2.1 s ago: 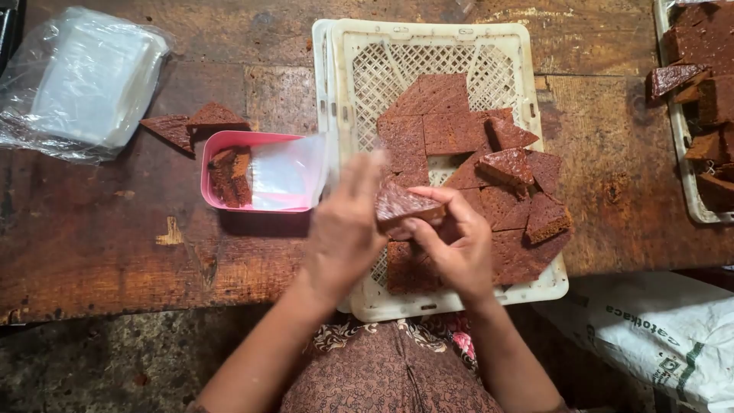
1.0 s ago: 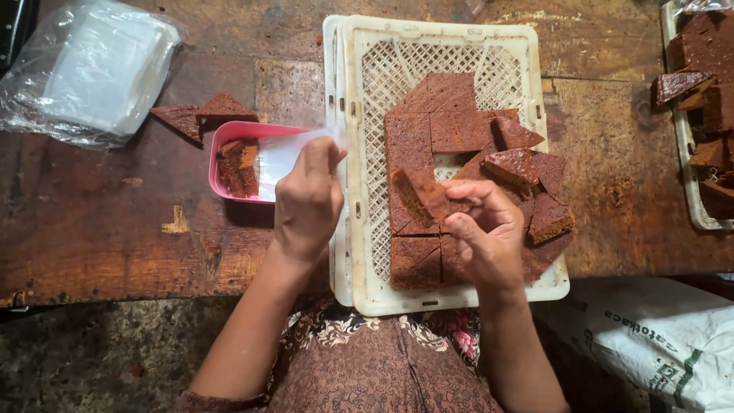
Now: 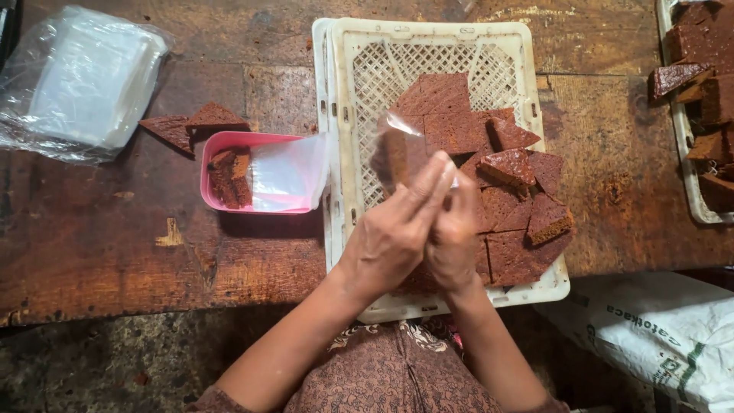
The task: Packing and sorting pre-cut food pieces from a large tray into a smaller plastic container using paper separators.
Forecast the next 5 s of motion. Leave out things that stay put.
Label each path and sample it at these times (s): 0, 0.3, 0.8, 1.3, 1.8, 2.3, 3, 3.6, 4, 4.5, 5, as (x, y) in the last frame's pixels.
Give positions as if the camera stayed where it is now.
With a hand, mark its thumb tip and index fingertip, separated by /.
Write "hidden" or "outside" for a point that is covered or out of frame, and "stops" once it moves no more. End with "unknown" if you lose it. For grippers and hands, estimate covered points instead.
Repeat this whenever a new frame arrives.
triangular brown cake slice: (404, 155) (441, 210) hidden hidden hidden hidden hidden hidden hidden hidden hidden
triangular brown cake slice: (512, 135) (512, 135) (503, 136) (497, 138) (429, 195) (554, 74) hidden hidden hidden hidden hidden
triangular brown cake slice: hidden hidden hidden hidden (485, 125) (485, 125) (441, 178) (394, 198) (411, 189) (391, 191) (408, 192)
small clear plastic bag: (407, 140) (437, 198) hidden hidden hidden hidden hidden hidden hidden hidden hidden
small clear plastic bag: hidden hidden (301, 158) (297, 157) (335, 148) (515, 63) hidden hidden hidden hidden hidden
small clear plastic bag: hidden hidden hidden hidden hidden hidden (306, 152) (378, 187) (391, 138) (325, 136) (393, 162)
left hand: (419, 206)/(450, 177) (441, 225)/(470, 207) (312, 177)/(309, 177) (300, 183)/(312, 173) (335, 206)/(358, 153) (386, 196)/(418, 165) (315, 181)/(332, 161) (348, 201)/(365, 130) (385, 196)/(414, 164) (348, 173)/(376, 129) (379, 202)/(401, 151)
right hand: (410, 193)/(414, 181) (452, 240)/(455, 238) (503, 151)/(516, 143) (488, 156)/(508, 139) (429, 219)/(411, 168) (540, 66)/(563, 53) (458, 173)/(449, 143) (408, 214)/(420, 203) (408, 212)/(417, 212) (382, 217)/(376, 198) (408, 199)/(424, 192)

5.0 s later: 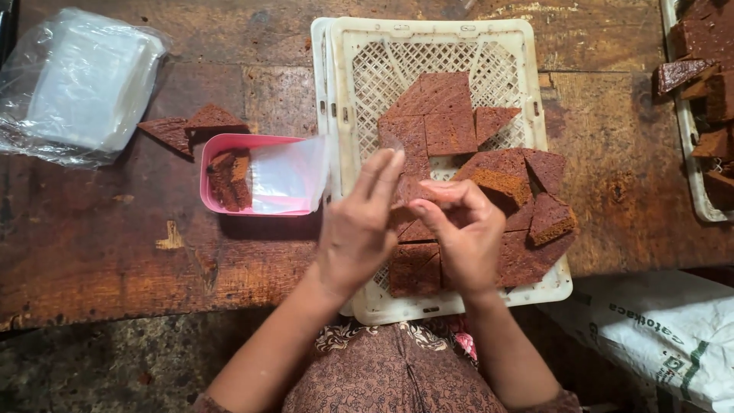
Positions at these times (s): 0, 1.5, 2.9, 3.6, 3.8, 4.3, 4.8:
triangular brown cake slice: (493, 120) (447, 186) hidden hidden hidden hidden hidden
triangular brown cake slice: (454, 86) (454, 86) (448, 134) (393, 220) (404, 170) hidden hidden
triangular brown cake slice: (436, 101) (436, 101) (431, 161) (420, 176) (420, 175) (420, 172) (388, 205)
small clear plastic bag: hidden hidden (298, 163) (385, 214) (408, 161) hidden hidden
small clear plastic bag: hidden hidden hidden hidden hidden (298, 166) (309, 155)
left hand: (381, 206)/(403, 156) (336, 189)/(364, 154) (305, 189)/(311, 175) (364, 214)/(373, 157) (423, 231)/(437, 225) (303, 189)/(311, 157) (317, 204)/(334, 164)
right hand: (410, 204)/(427, 196) (482, 175)/(440, 153) (454, 134)/(452, 134) (408, 238)/(411, 215) (414, 192)/(441, 161) (401, 141)/(426, 139) (399, 211)/(402, 197)

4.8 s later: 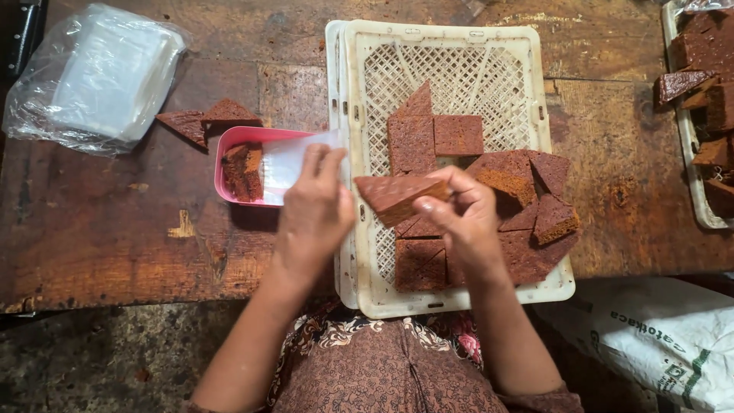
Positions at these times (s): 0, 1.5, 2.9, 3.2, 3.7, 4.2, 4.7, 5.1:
triangular brown cake slice: (417, 103) (394, 182) hidden hidden hidden hidden hidden hidden
triangular brown cake slice: (403, 130) (403, 130) (403, 130) (406, 123) (391, 185) (565, 11) hidden hidden
triangular brown cake slice: (421, 148) (421, 148) (421, 148) (421, 148) (421, 148) (421, 148) (433, 130) (407, 189)
small clear plastic bag: hidden hidden hidden (317, 158) (383, 184) hidden hidden hidden
small clear plastic bag: hidden hidden hidden hidden hidden hidden (316, 155) (385, 160)
left hand: (330, 195)/(347, 156) (369, 197)/(393, 154) (331, 178)/(332, 128) (328, 169)/(319, 167) (370, 183)/(386, 142) (336, 174)/(332, 125) (316, 170)/(324, 162) (377, 193)/(403, 158)
right hand: (410, 202)/(412, 189) (391, 197)/(410, 175) (445, 86)/(433, 73) (420, 146)/(434, 116) (399, 198)/(406, 164) (490, 55)/(503, 28) (432, 156)/(430, 123) (397, 203)/(405, 168)

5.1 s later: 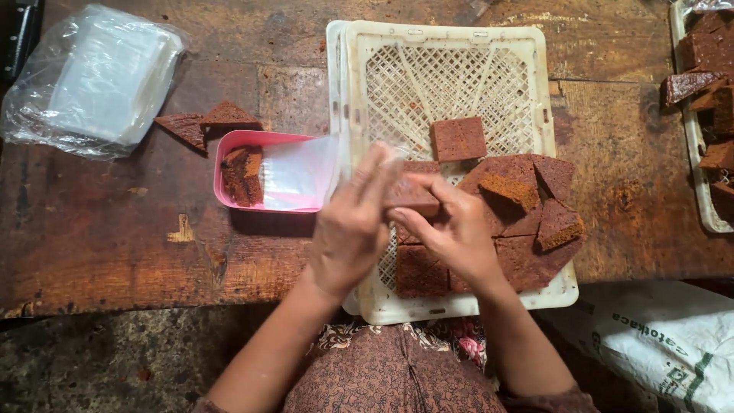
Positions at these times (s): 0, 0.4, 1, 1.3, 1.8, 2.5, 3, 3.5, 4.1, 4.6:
triangular brown cake slice: (450, 133) (450, 133) (453, 128) (474, 122) (410, 211) (396, 174) hidden hidden hidden hidden
triangular brown cake slice: (470, 146) (470, 146) (470, 146) (470, 146) (470, 146) (470, 146) (463, 154) (466, 155) (406, 191) (412, 208)
small clear plastic bag: hidden hidden (315, 157) (314, 160) (334, 154) (412, 161) hidden hidden hidden hidden
small clear plastic bag: hidden hidden hidden hidden hidden hidden (311, 158) (318, 161) (325, 157) (332, 153)
left hand: (379, 200)/(405, 165) (351, 179)/(350, 138) (332, 179)/(318, 171) (323, 178)/(315, 170) (354, 213)/(375, 163) (428, 215)/(451, 197) (330, 182)/(326, 169) (319, 172)/(307, 168) (352, 190)/(369, 152) (338, 206)/(360, 173)
right hand: (399, 209)/(407, 173) (530, 38)/(566, 12) (468, 144)/(478, 124) (475, 155)/(492, 128) (423, 222)/(427, 193) (423, 205)/(412, 190) (471, 168)/(462, 143) (477, 161)/(478, 156) (432, 191)/(433, 197) (426, 213)/(443, 211)

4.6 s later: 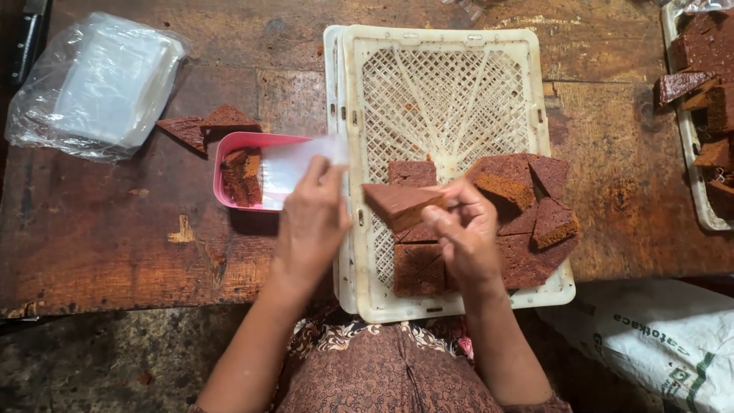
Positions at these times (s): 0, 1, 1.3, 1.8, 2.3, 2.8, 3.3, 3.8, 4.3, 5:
triangular brown cake slice: (401, 203) (539, 37) hidden hidden hidden hidden hidden hidden hidden hidden
triangular brown cake slice: (403, 171) (403, 171) (403, 173) (400, 189) hidden hidden hidden hidden hidden hidden
triangular brown cake slice: (421, 186) (421, 186) (421, 186) (421, 186) (421, 186) (435, 173) (394, 170) hidden hidden hidden
triangular brown cake slice: (405, 212) (405, 212) (405, 212) (405, 212) (405, 212) (405, 212) (405, 212) (405, 212) (417, 180) (467, 107)
small clear plastic bag: (327, 153) (526, 26) hidden hidden hidden hidden hidden hidden hidden hidden
small clear plastic bag: hidden hidden (310, 157) (342, 147) (475, 17) hidden hidden hidden hidden hidden
small clear plastic bag: hidden hidden hidden hidden hidden (311, 161) (395, 153) hidden hidden hidden
small clear plastic bag: hidden hidden hidden hidden hidden hidden hidden hidden (312, 160) (465, 106)
left hand: (333, 205)/(354, 172) (335, 180)/(331, 135) (327, 168)/(315, 169) (361, 195)/(383, 151) (331, 180)/(346, 134) (319, 178)/(318, 171) (410, 220)/(431, 193) (326, 188)/(327, 157) (315, 187)/(331, 160) (360, 184)/(374, 152)
right hand: (419, 210)/(435, 208) (474, 104)/(472, 83) (420, 187)/(422, 164) (414, 203)/(410, 176) (506, 61)/(558, 35) (434, 193)/(432, 163) (401, 191)/(416, 174) (426, 221)/(404, 189) (430, 203)/(420, 173) (515, 86)/(519, 78)

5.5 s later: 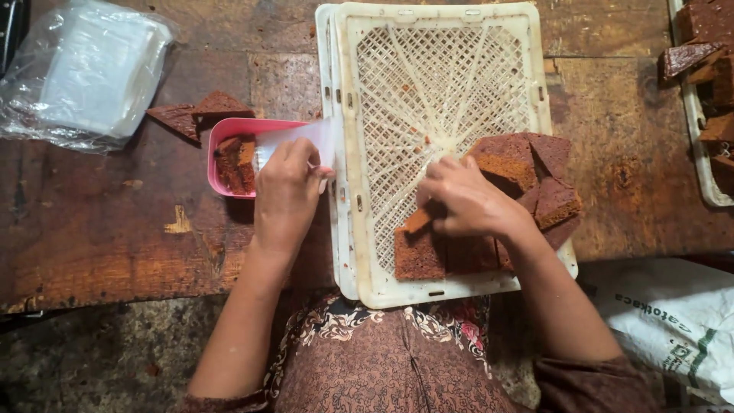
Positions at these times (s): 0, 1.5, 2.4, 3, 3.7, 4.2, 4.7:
triangular brown cake slice: (422, 218) (545, 76) hidden hidden hidden hidden hidden
triangular brown cake slice: (409, 244) (409, 244) (393, 189) hidden hidden hidden hidden
triangular brown cake slice: (430, 265) (430, 265) (430, 265) (430, 265) (406, 183) hidden hidden
triangular brown cake slice: (556, 203) (556, 203) (556, 203) (556, 203) (556, 203) (556, 203) (494, 150)
small clear plastic bag: (310, 143) (531, 71) hidden hidden hidden hidden hidden
small clear plastic bag: hidden hidden hidden (307, 145) (378, 167) hidden hidden
left hand: (327, 171)/(315, 166) (352, 160)/(343, 124) (356, 193)/(379, 146) (316, 172)/(316, 131) (381, 195)/(406, 152) (334, 166)/(326, 116) (305, 170)/(312, 152)
right hand: (433, 224)/(419, 200) (526, 76)/(535, 73) (406, 197)/(407, 176) (439, 230)/(424, 207) (406, 192)/(413, 176) (528, 148)/(533, 113) (497, 171)/(504, 148)

